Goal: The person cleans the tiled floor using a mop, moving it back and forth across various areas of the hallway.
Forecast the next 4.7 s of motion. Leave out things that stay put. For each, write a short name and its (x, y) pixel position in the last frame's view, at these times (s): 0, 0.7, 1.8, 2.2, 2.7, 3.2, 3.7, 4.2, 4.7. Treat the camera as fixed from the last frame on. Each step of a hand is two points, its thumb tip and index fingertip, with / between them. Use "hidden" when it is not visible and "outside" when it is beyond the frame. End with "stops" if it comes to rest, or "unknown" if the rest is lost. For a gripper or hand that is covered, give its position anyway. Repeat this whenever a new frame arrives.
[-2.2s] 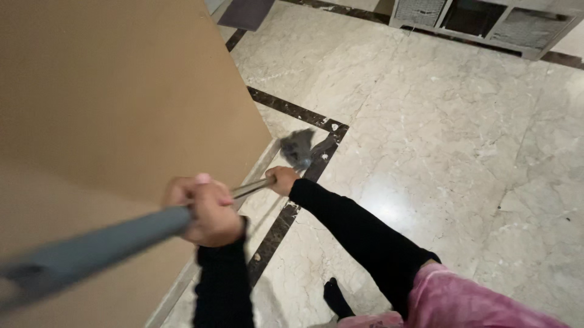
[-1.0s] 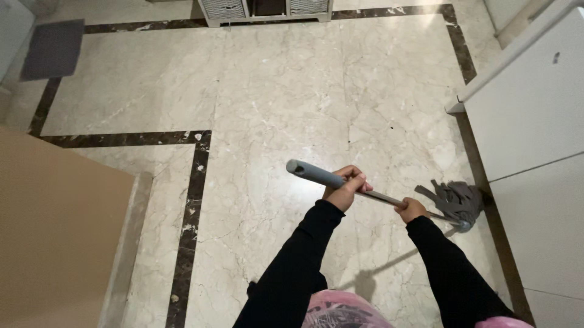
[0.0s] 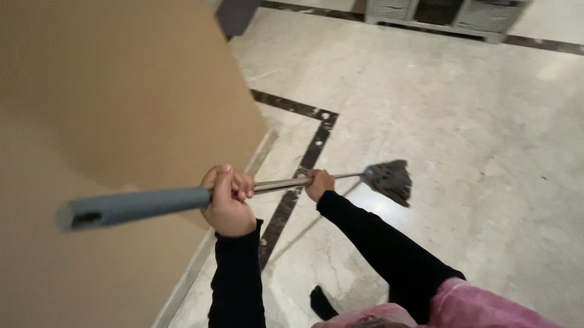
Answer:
gray string mop with metal handle: (294, 183) (264, 188) (545, 287) (485, 276) (313, 222) (186, 248) (213, 270) (408, 287) outside
left hand: (225, 167)/(229, 188) (251, 178)/(244, 192) (564, 254)/(555, 262) (500, 250)/(489, 259) (286, 213)/(281, 231) (151, 274)/(151, 281) (124, 283)/(123, 297) (390, 281)/(386, 290) outside
right hand: (300, 176)/(310, 184) (265, 190)/(271, 189) (521, 299)/(534, 302) (464, 273)/(469, 279) (322, 213)/(326, 218) (202, 236)/(206, 231) (230, 263)/(238, 257) (408, 281)/(412, 282) outside

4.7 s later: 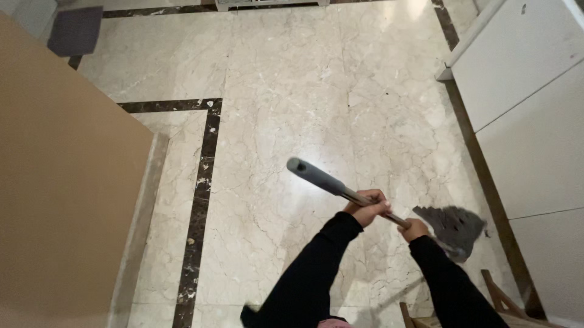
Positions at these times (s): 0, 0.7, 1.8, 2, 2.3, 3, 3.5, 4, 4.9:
gray string mop with metal handle: (397, 220) (208, 219) outside (86, 321) (187, 271) (389, 268) (316, 244) (142, 279) outside
left hand: (389, 203)/(384, 209) (146, 213)/(141, 224) outside outside (87, 282)/(87, 294) (380, 264)/(376, 269) (296, 259)/(287, 268) outside outside
right hand: (392, 225)/(399, 226) (229, 218)/(238, 215) (86, 326)/(94, 313) (129, 306)/(137, 295) (212, 266)/(217, 259) (393, 262)/(397, 269) (324, 228)/(327, 233) (169, 247)/(178, 250) outside/(150, 325)

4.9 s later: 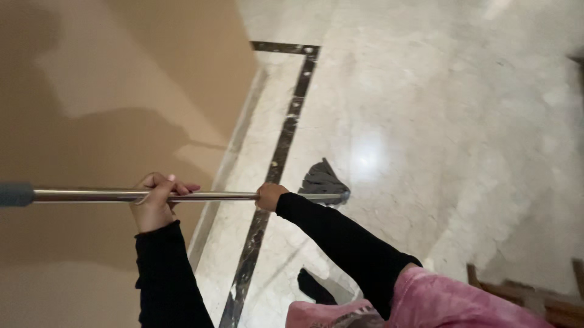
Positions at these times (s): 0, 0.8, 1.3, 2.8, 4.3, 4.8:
gray string mop with metal handle: (244, 196) (483, 240) (404, 208) (264, 197) (196, 180) (201, 183)
left hand: (172, 177)/(169, 191) (497, 214)/(485, 220) (396, 183)/(385, 193) (223, 158)/(221, 173) (143, 146)/(148, 161) (116, 158)/(127, 162)
right hand: (257, 203)/(262, 202) (474, 246)/(476, 251) (404, 208)/(407, 220) (271, 209)/(280, 206) (206, 182)/(212, 183) (219, 196)/(225, 189)

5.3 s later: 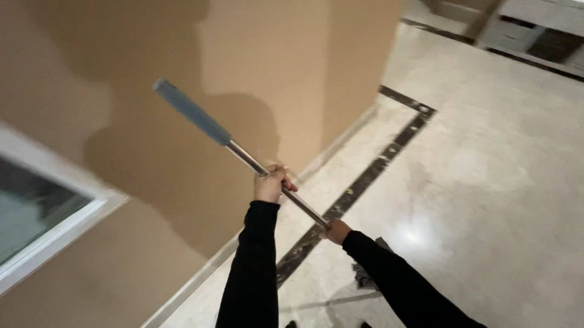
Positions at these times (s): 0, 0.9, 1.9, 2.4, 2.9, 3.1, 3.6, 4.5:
gray string mop with metal handle: (317, 218) (418, 266) (268, 155) (279, 179) (371, 216) (430, 255) (475, 266) (352, 145)
left hand: (285, 167)/(286, 178) (410, 222)/(402, 233) (238, 126)/(240, 134) (245, 133)/(244, 144) (351, 173)/(345, 184) (419, 216)/(412, 226) (472, 225)/(463, 236) (333, 94)/(328, 106)
right hand: (318, 235)/(328, 234) (422, 277)/(426, 284) (279, 166)/(281, 165) (286, 195)/(291, 196) (372, 232)/(377, 233) (427, 270)/(433, 272) (475, 282)/(478, 290) (354, 164)/(360, 168)

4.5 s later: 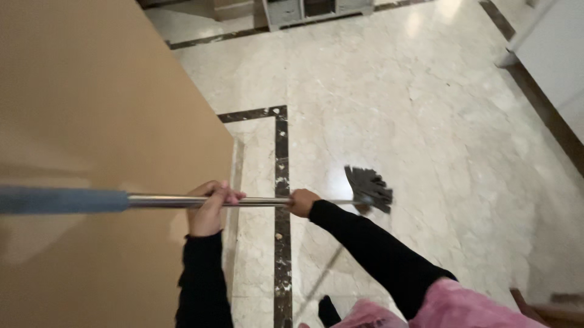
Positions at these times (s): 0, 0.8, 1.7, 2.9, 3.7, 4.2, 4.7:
gray string mop with metal handle: (277, 202) (374, 109) (307, 31) (342, 16) outside outside outside
left hand: (223, 181)/(229, 197) (357, 40)/(354, 53) outside outside outside outside outside
right hand: (288, 208)/(294, 206) (374, 139)/(385, 143) (316, 60)/(321, 63) (349, 36)/(353, 38) (296, 1)/(298, 4) (224, 15)/(226, 15) (228, 14)/(230, 18)

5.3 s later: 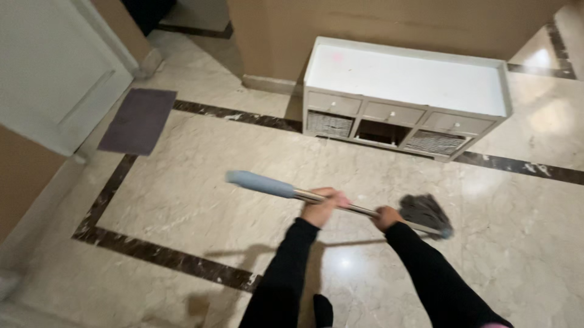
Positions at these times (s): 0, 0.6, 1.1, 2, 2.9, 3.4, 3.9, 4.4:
gray string mop with metal handle: (365, 211) (364, 196) (255, 180) (176, 227) (383, 164) (405, 183) (327, 163) (234, 174)
left hand: (341, 195)/(344, 202) (356, 179)/(346, 193) (225, 179)/(222, 194) (140, 218)/(148, 233) (372, 144)/(373, 149) (401, 165)/(394, 170) (312, 145)/(310, 153) (212, 156)/(208, 170)
right hand: (367, 217)/(374, 216) (365, 200)/(367, 198) (261, 178)/(267, 178) (199, 233)/(194, 227) (385, 172)/(389, 175) (401, 190)/(408, 193) (334, 167)/(334, 168) (238, 179)/(241, 177)

